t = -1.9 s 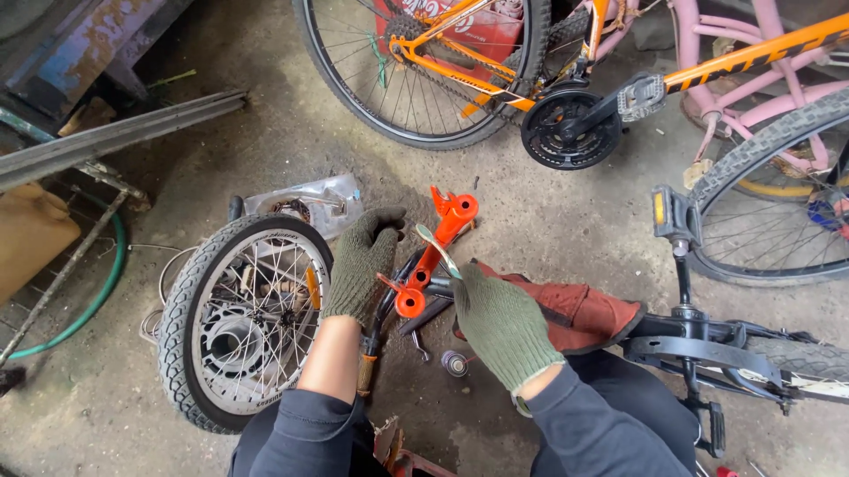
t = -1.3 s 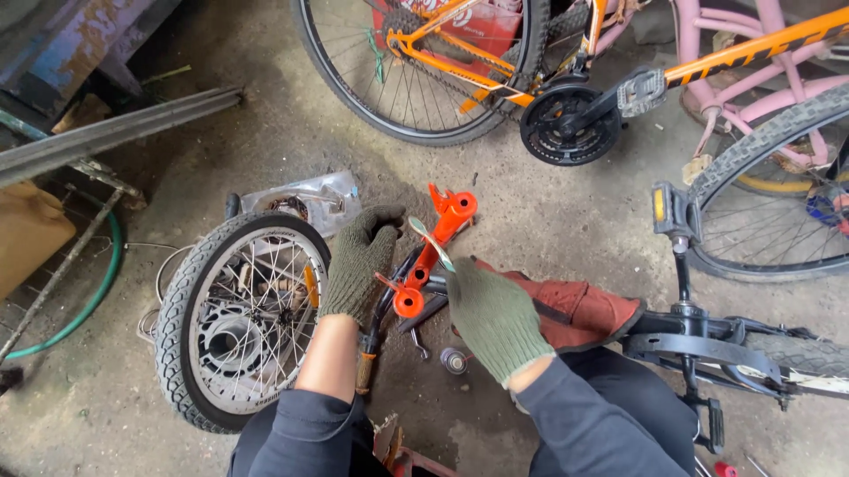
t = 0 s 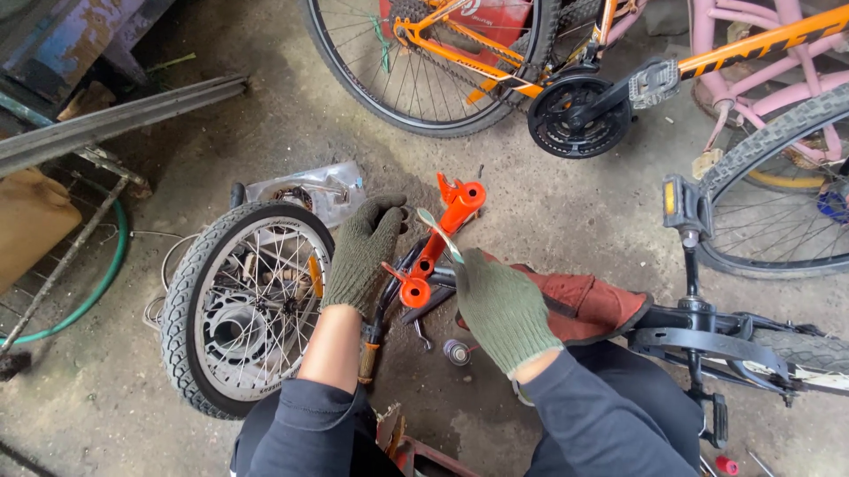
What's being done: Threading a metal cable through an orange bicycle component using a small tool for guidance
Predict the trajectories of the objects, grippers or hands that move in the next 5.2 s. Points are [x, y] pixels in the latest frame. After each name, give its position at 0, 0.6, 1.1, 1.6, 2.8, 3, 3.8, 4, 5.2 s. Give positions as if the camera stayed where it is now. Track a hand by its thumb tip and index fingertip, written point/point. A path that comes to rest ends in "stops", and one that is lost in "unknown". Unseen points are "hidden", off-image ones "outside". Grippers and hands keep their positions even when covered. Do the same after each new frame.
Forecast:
left hand: [400, 206]/[404, 194] [397, 205]/[406, 193] [405, 200]/[408, 194] [420, 207]/[414, 192] [420, 214]/[424, 205] [416, 214]/[427, 209] [415, 213]/[417, 206] [422, 216]/[425, 212] [416, 217]/[417, 205]
right hand: [451, 270]/[469, 279] [449, 271]/[468, 280] [456, 277]/[473, 284] [442, 280]/[451, 261] [454, 268]/[466, 262] [449, 272]/[460, 268] [455, 269]/[456, 261] [441, 278]/[452, 270] [450, 277]/[460, 265]

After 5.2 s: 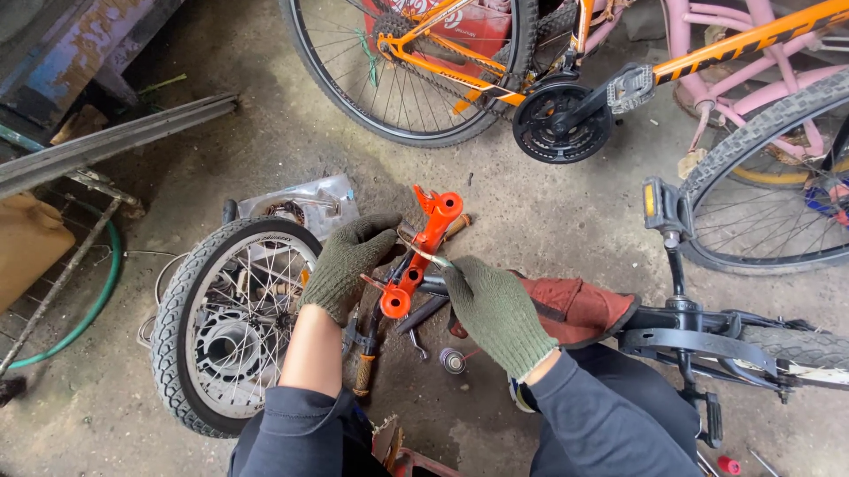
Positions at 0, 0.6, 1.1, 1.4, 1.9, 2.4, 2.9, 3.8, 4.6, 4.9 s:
white and green toothbrush: [432, 258] [443, 254] [442, 274] [445, 272] [443, 275] [443, 279] [440, 268] [441, 248] stops
left hand: [402, 230]/[404, 217] [403, 220]/[406, 214] [415, 221]/[418, 215] [403, 212]/[416, 218] [416, 221]/[415, 208] [413, 222]/[415, 207] [413, 220]/[413, 206] [397, 216]/[400, 204] stops
right hand: [439, 287]/[449, 275] [470, 273]/[457, 287] [469, 294]/[446, 299] [466, 288]/[459, 303] [478, 308]/[441, 299] [471, 308]/[439, 300] [461, 297]/[441, 295] [458, 290]/[454, 266] [449, 297]/[445, 265] [456, 301]/[451, 268]

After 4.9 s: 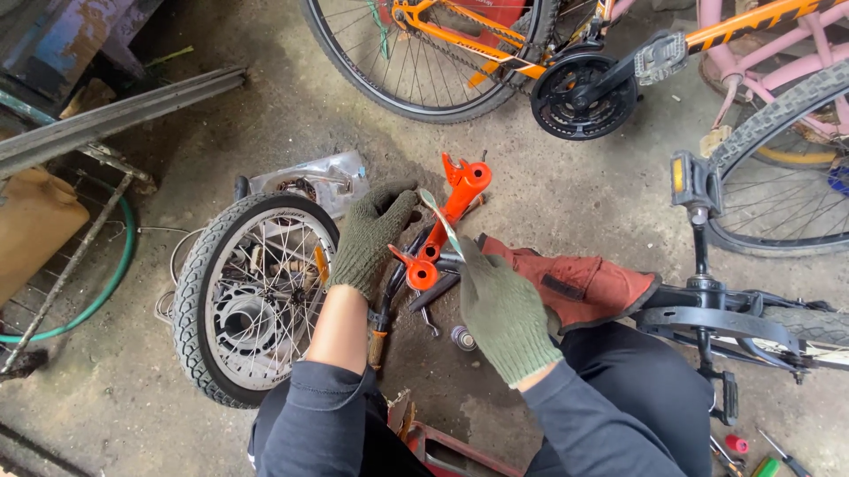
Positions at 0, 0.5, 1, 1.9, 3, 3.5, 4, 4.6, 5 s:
right hand: [469, 279]/[463, 246] [466, 280]/[462, 247] [481, 296]/[468, 253] [463, 304]/[468, 267] [450, 303]/[475, 276] [443, 296]/[468, 273] [446, 298]/[470, 277] [454, 301]/[478, 284] [450, 303]/[473, 286]

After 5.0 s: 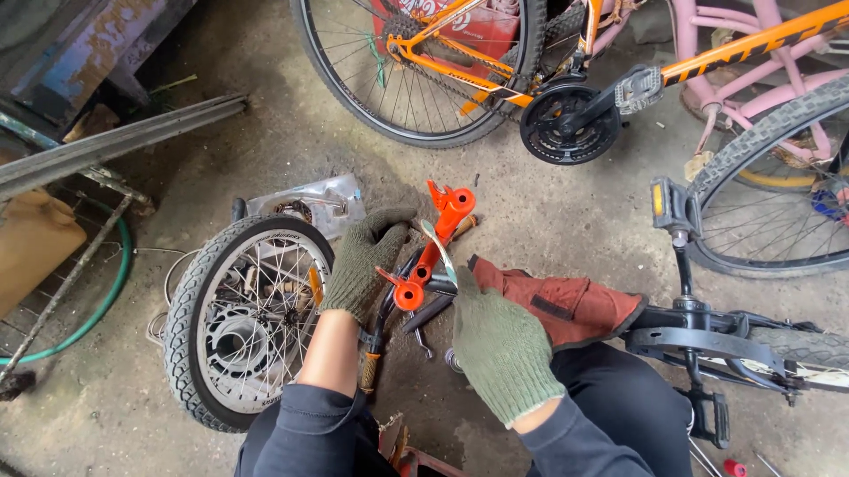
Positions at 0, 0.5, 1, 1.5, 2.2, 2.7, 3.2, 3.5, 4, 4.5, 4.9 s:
white and green toothbrush: [444, 256] [439, 252] [441, 253] [444, 256] [440, 257] [448, 258] [440, 244] [431, 248] [442, 256] [445, 255] [452, 304]
left hand: [405, 220]/[413, 209] [403, 214]/[414, 215] [406, 215]/[411, 205] [405, 219]/[406, 208] [410, 224]/[404, 204] [406, 221]/[402, 205] [410, 218]/[410, 206] [404, 243]/[409, 214] [390, 222]/[407, 218] [397, 227]/[407, 214] [408, 216]/[405, 205]
right hand: [444, 317]/[466, 301] [435, 310]/[458, 298] [438, 307]/[461, 298] [445, 311]/[467, 304] [442, 307]/[463, 304] [450, 309]/[471, 309] [441, 297]/[462, 300] [437, 300]/[458, 305] [445, 304]/[465, 311] [445, 301]/[466, 310] [470, 329]/[485, 324]

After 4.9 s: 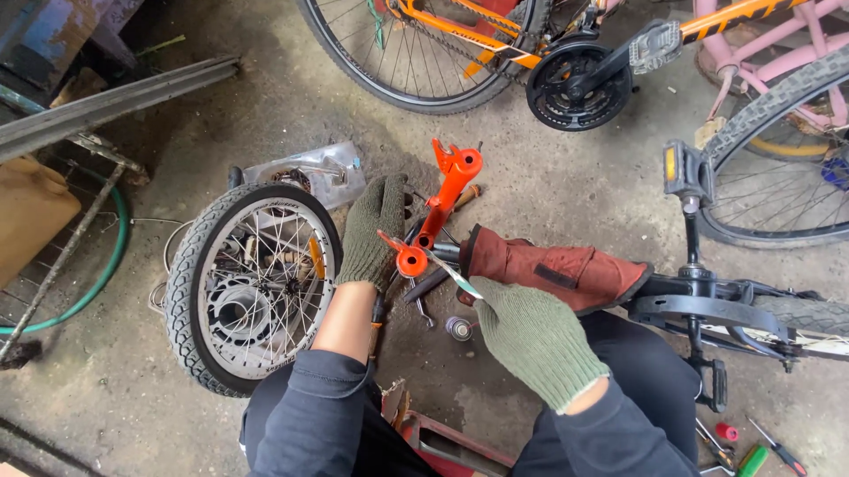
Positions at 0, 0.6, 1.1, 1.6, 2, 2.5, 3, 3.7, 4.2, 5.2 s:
white and green toothbrush: [454, 276] [453, 252] [449, 243] [464, 251] [465, 245] [464, 236] [455, 233] [442, 241] [444, 248] [463, 243]
left hand: [408, 185]/[404, 173] [407, 185]/[413, 187] [407, 184]/[414, 185] [408, 187]/[415, 189] [410, 190]/[416, 192] [410, 194]/[416, 199] [411, 196]/[414, 202] [407, 202]/[413, 203] [406, 199]/[413, 197] [403, 193]/[413, 186]
right hand: [472, 301]/[487, 296] [465, 258]/[463, 231] [446, 251]/[447, 236] [461, 260]/[473, 236] [452, 247]/[482, 244] [468, 242]/[470, 226] [450, 238]/[461, 230] [435, 236]/[439, 235] [432, 257]/[436, 249] [451, 240]/[460, 247]

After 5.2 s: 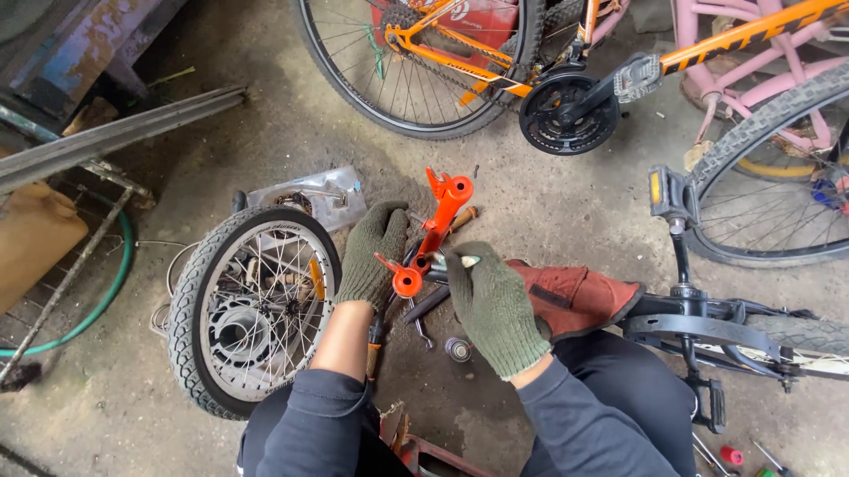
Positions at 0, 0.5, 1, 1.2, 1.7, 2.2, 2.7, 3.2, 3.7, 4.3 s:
white and green toothbrush: [455, 261] [435, 269] [435, 267] [444, 266] [445, 262] [458, 270] [449, 249] [438, 252] stops
left hand: [396, 214]/[406, 207] [397, 215]/[406, 208] [397, 214]/[406, 207] [396, 216]/[405, 208] [401, 222]/[402, 211] [398, 206]/[403, 197] [392, 197]/[400, 195] [399, 199]/[405, 198] [396, 194]/[403, 192] [393, 193]/[400, 193]
right hand: [443, 258]/[452, 265] [424, 284]/[428, 269] [427, 271]/[428, 268] [451, 280]/[449, 268] [429, 267]/[445, 267] [458, 270]/[461, 258] [441, 263]/[448, 248] [428, 275]/[433, 248] [445, 295]/[443, 259] [431, 279]/[435, 248]

